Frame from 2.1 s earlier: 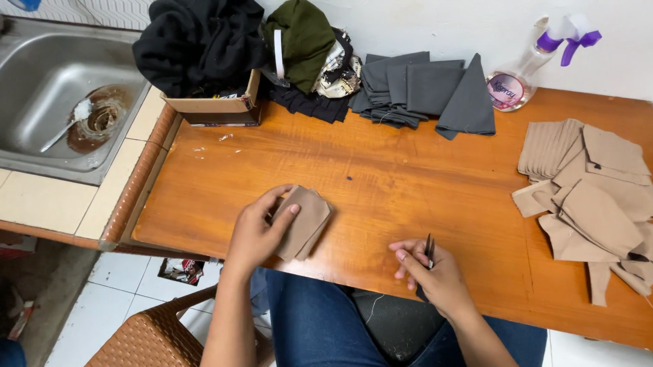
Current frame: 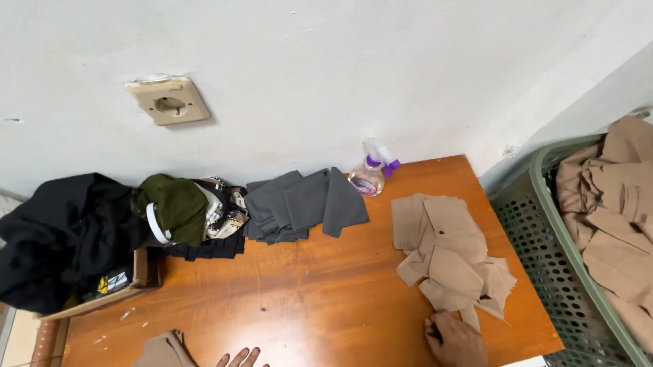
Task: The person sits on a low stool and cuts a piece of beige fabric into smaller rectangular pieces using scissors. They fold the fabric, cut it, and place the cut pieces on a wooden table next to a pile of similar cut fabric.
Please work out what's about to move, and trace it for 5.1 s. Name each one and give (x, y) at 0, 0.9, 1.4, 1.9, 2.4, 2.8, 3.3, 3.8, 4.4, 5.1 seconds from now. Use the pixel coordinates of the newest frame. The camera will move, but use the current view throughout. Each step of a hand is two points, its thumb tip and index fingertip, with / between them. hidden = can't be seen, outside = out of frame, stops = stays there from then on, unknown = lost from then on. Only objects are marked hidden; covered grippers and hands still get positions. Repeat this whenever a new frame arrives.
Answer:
black thread snips: (435, 331) (435, 272) (443, 272) (443, 277) (469, 239) (499, 258) (427, 339) (356, 218) (363, 189) (365, 177)
long beige fabric piece: (455, 272) (455, 272) (455, 272) (455, 272) (477, 262) (523, 300) outside (320, 243) (330, 153) (328, 164)
right hand: (429, 321)/(436, 323) (427, 272)/(438, 272) (434, 268)/(443, 273) (436, 273)/(445, 274) (453, 246)/(466, 229) (487, 248)/(486, 244) (399, 334)/(398, 327) (327, 227)/(338, 202) (345, 186)/(350, 176) (348, 173)/(349, 172)

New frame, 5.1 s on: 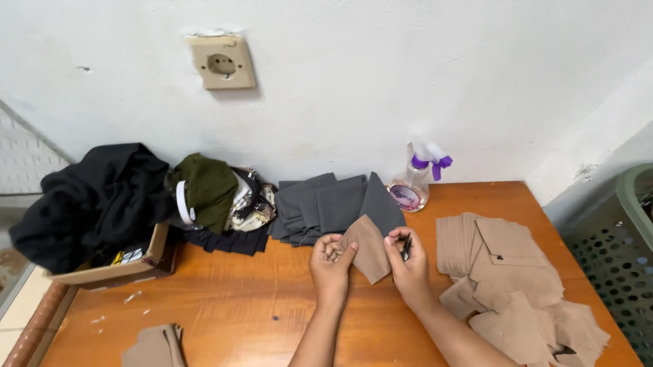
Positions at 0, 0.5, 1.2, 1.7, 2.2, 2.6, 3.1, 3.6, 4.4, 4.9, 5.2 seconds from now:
black thread snips: (406, 249) (391, 254) (415, 238) (393, 260) (399, 256) (388, 263) (390, 261) (398, 271) (388, 264) stops
long beige fabric piece: (367, 248) (356, 249) (386, 295) (341, 243) (337, 231) (324, 241) (326, 231) (329, 243) (327, 226) stops
left hand: (354, 243)/(341, 238) (341, 231)/(342, 226) (377, 282)/(387, 274) (304, 221)/(327, 215) (315, 237)/(350, 216) (295, 222)/(319, 200) (333, 233)/(354, 215) (292, 225)/(306, 213) (350, 241)/(359, 217) (347, 251)/(359, 217) (355, 238)/(355, 217)
right hand: (386, 242)/(387, 241) (372, 251)/(374, 245) (400, 234)/(396, 231) (362, 267)/(363, 256) (373, 254)/(376, 248) (362, 273)/(362, 259) (365, 260)/(363, 247) (378, 280)/(373, 272) (365, 260)/(362, 249) (372, 249)/(373, 253) (396, 233)/(375, 247)

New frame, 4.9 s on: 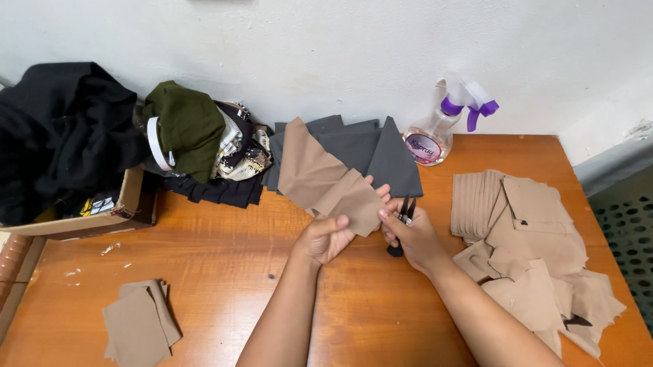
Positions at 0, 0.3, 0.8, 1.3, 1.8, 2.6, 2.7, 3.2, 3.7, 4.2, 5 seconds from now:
black thread snips: (402, 224) (401, 226) (394, 227) (395, 228) (409, 209) (411, 210) (411, 210) (407, 213) stops
left hand: (354, 217)/(368, 176) (363, 200)/(362, 175) (373, 206)/(358, 171) (376, 207)/(367, 177) (379, 204)/(367, 175) (377, 203)/(364, 180) (378, 202)/(364, 180) (385, 210)/(369, 184) (381, 208)/(365, 181) (376, 208)/(359, 180) (373, 206)/(356, 181)
right hand: (380, 211)/(381, 217) (410, 194)/(384, 209) (395, 198)/(380, 223) (401, 195)/(387, 223) (389, 204)/(389, 200) (393, 200)/(391, 200) (394, 200)/(390, 200) (386, 210)/(388, 206) (384, 210)/(388, 206) (389, 209)/(387, 204) (386, 214)/(387, 208)

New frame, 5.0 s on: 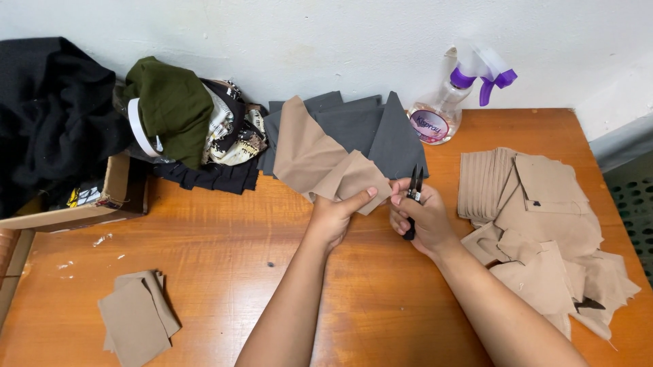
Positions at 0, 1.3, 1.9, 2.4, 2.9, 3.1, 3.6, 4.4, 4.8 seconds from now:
black thread snips: (413, 200) (392, 215) (398, 212) (398, 213) (397, 213) (397, 213) (397, 213) (404, 209) (402, 207)
left hand: (377, 191)/(358, 164) (371, 194)/(364, 175) (387, 191)/(375, 174) (393, 195)/(373, 171) (393, 195)/(370, 170) (392, 194)/(371, 170) (394, 195)/(370, 171) (378, 181)/(356, 161) (384, 189)/(366, 170)
right hand: (391, 198)/(392, 192) (396, 190)/(377, 203) (403, 184)/(389, 208) (403, 183)/(392, 209) (402, 183)/(392, 210) (402, 182)/(393, 211) (401, 182)/(392, 211) (411, 178)/(395, 205) (387, 199)/(387, 203)

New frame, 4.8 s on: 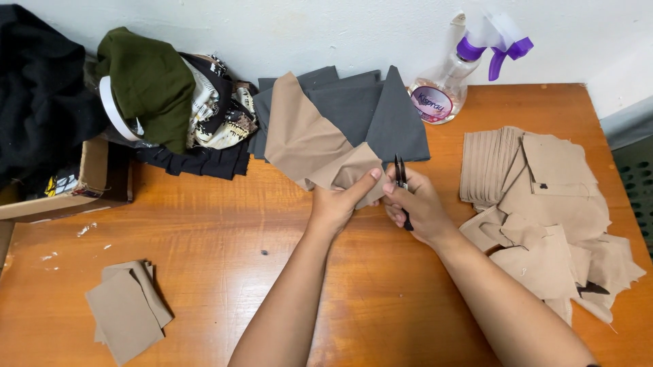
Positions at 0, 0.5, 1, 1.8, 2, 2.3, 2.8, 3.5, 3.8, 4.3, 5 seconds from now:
black thread snips: (402, 192) (397, 198) stops
left hand: (383, 173)/(363, 153) (365, 162)/(340, 141) (378, 173)/(345, 145) stops
right hand: (386, 183)/(386, 187) (395, 173)/(379, 196) stops

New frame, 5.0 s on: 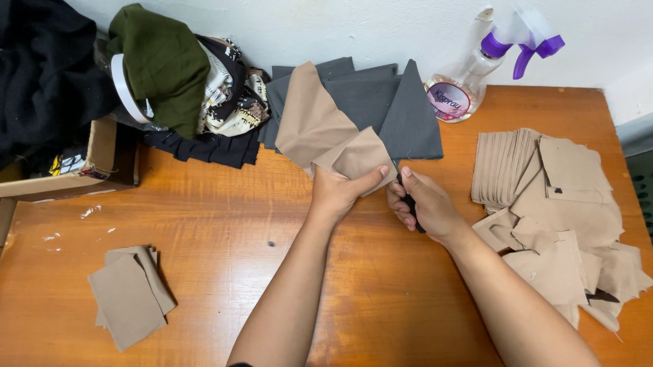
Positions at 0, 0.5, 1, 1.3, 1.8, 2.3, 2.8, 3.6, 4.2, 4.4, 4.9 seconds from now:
left hand: (391, 167)/(363, 136) (389, 169)/(363, 138) (389, 170)/(364, 138) (388, 167)/(362, 138) (388, 167)/(361, 138) (388, 166)/(359, 137) (385, 167)/(375, 161) (387, 171)/(381, 169) stops

